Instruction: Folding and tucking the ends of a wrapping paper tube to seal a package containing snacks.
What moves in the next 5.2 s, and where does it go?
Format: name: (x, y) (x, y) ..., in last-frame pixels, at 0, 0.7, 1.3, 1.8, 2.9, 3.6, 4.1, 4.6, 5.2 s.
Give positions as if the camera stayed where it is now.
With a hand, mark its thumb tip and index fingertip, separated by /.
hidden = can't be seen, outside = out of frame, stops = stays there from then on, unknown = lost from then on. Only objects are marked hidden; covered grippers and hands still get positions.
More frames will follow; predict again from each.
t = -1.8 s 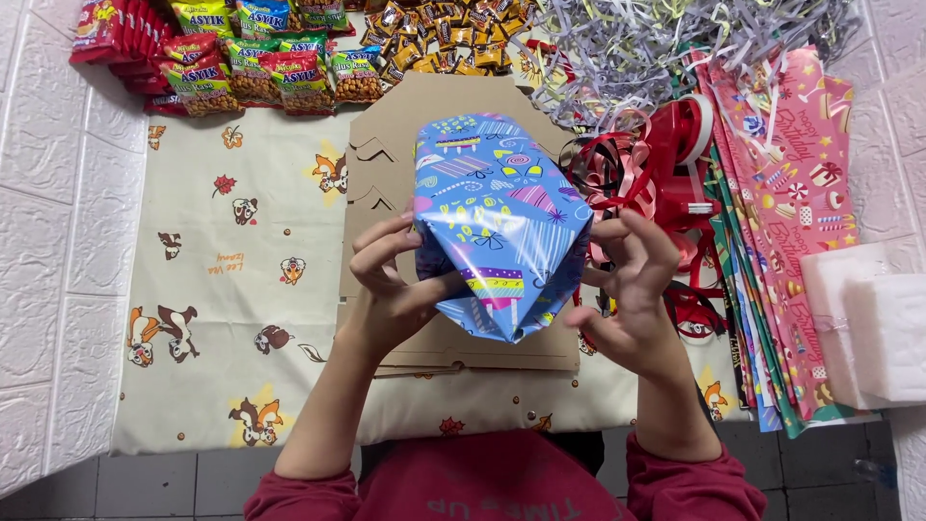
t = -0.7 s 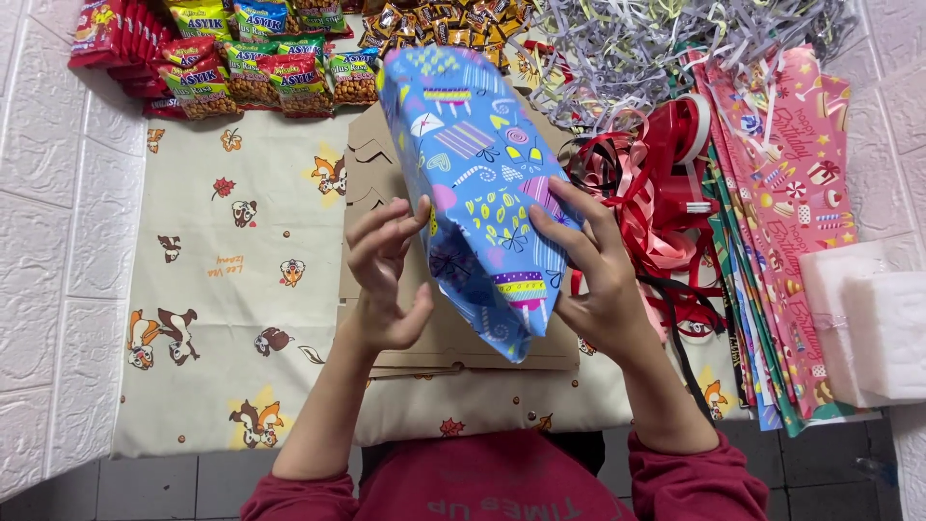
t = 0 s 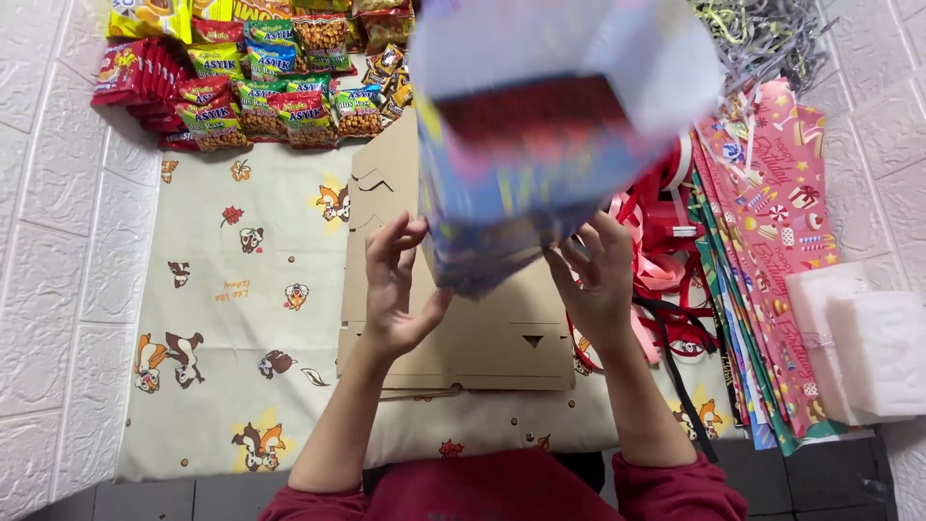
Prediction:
box in blue patterned wrapping paper: (535, 145) (488, 257) (513, 244) (525, 252) (514, 243) (514, 252) (504, 236) (505, 223) (509, 239)
left hand: (461, 292)/(404, 213) (419, 243)/(397, 196) (471, 276)/(436, 231) (473, 283)/(439, 237) (414, 269)/(404, 193) (470, 281)/(476, 251) (470, 262)/(489, 263) (477, 262)/(493, 262) (474, 267)/(491, 269)
right hand: (540, 259)/(572, 211) (564, 260)/(567, 234) (509, 411)/(535, 331) (477, 420)/(533, 341) (595, 265)/(614, 173) (579, 268)/(608, 165) (535, 276)/(588, 164) (541, 261)/(521, 253) (566, 242)/(572, 176)

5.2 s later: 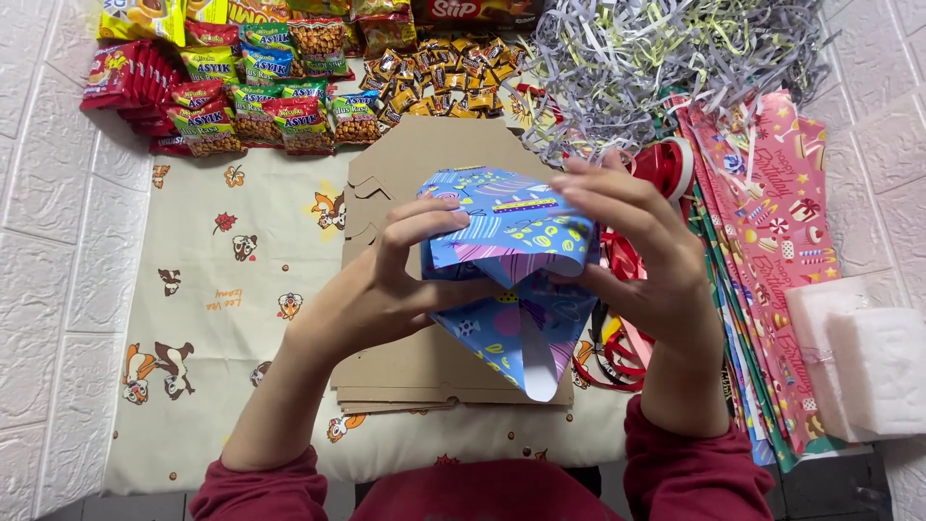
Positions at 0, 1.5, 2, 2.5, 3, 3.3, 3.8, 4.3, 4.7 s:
box in blue patterned wrapping paper: (509, 260) (494, 264) (479, 274) (513, 269) (515, 266) (503, 235) (491, 230) (507, 227) (508, 240)
left hand: (473, 286)/(490, 291) (464, 286)/(484, 271) (456, 296)/(467, 280) (481, 296)/(507, 290) (477, 290)/(504, 274) (488, 256)/(507, 246) (479, 245)/(492, 243) (479, 255)/(479, 237) (466, 263)/(479, 251)
right hand: (568, 266)/(575, 199) (587, 243)/(565, 188) (566, 327)/(557, 255) (537, 332)/(536, 219) (511, 236)/(496, 235) (490, 217)/(511, 186) (502, 174)/(507, 203) (533, 212)/(525, 142) (535, 188)/(530, 177)

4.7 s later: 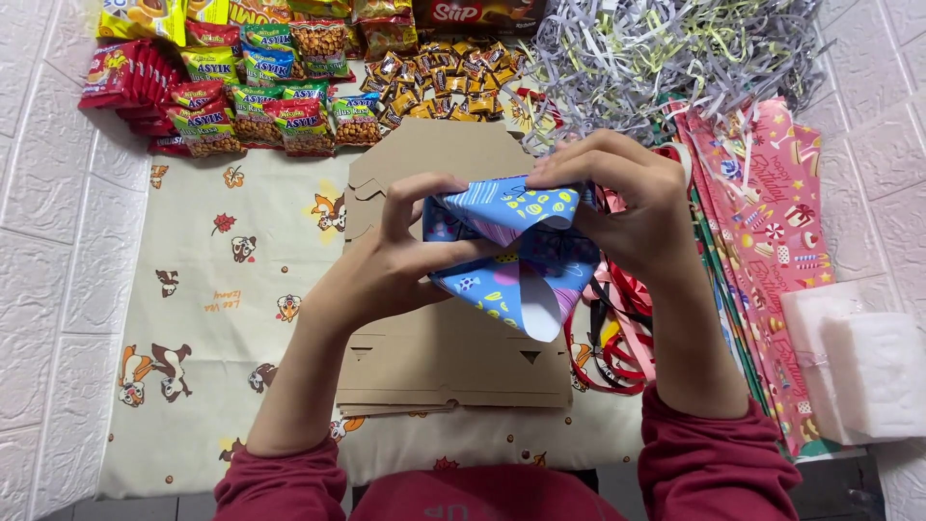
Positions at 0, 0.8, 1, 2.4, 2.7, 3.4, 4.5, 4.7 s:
box in blue patterned wrapping paper: (512, 243) (515, 244) (516, 244) (494, 233) (495, 239) (496, 236) (494, 213) (490, 202)
left hand: (470, 265)/(483, 254) (468, 269)/(479, 223) (479, 306)/(450, 227) (476, 250)/(488, 222) (474, 256)/(483, 228) (471, 253)/(484, 233) (470, 247)/(497, 246) (478, 242)/(509, 238)
right hand: (540, 192)/(536, 181) (550, 194)/(545, 180) (560, 193)/(546, 179) (538, 224)/(529, 217) (569, 240)/(544, 226) (565, 257)/(539, 238) (500, 305)/(493, 302) (480, 327)/(477, 301)

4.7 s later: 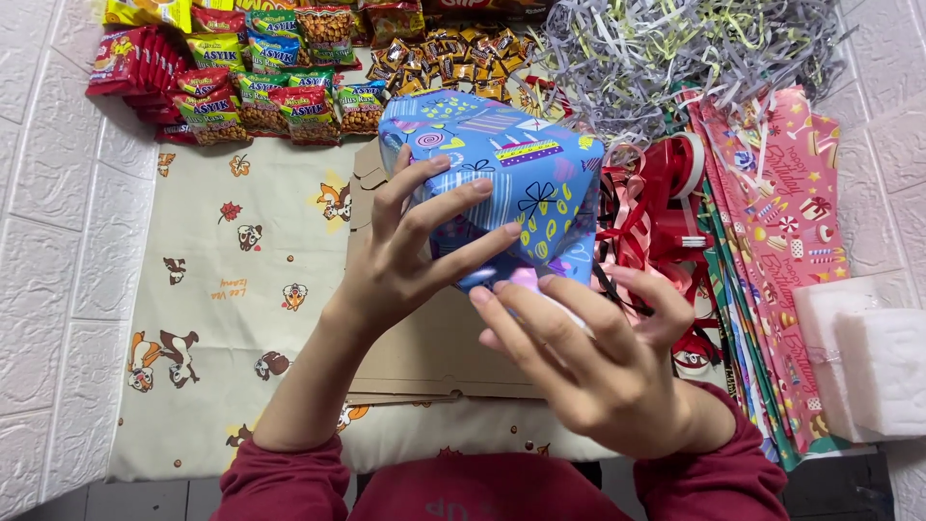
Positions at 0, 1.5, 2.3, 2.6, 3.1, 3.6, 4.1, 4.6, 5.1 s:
box in blue patterned wrapping paper: (496, 191) (504, 209) (523, 204) (524, 211) (520, 200) (516, 197) (514, 191) (506, 174) (495, 145)
left hand: (484, 232)/(515, 228) (470, 236)/(487, 235) (508, 315)/(497, 248) (498, 272)/(471, 232) (492, 271)/(464, 239) (484, 266)/(455, 242) (487, 277)/(448, 251) (500, 283)/(481, 263) (499, 292)/(449, 194)
right hand: (484, 318)/(481, 292) (569, 275)/(550, 269) (564, 259)/(582, 268) (563, 238)/(580, 246) (580, 257)/(624, 152) (599, 247)/(604, 152) (597, 243)/(610, 166) (548, 265)/(583, 180) (520, 272)/(567, 235)

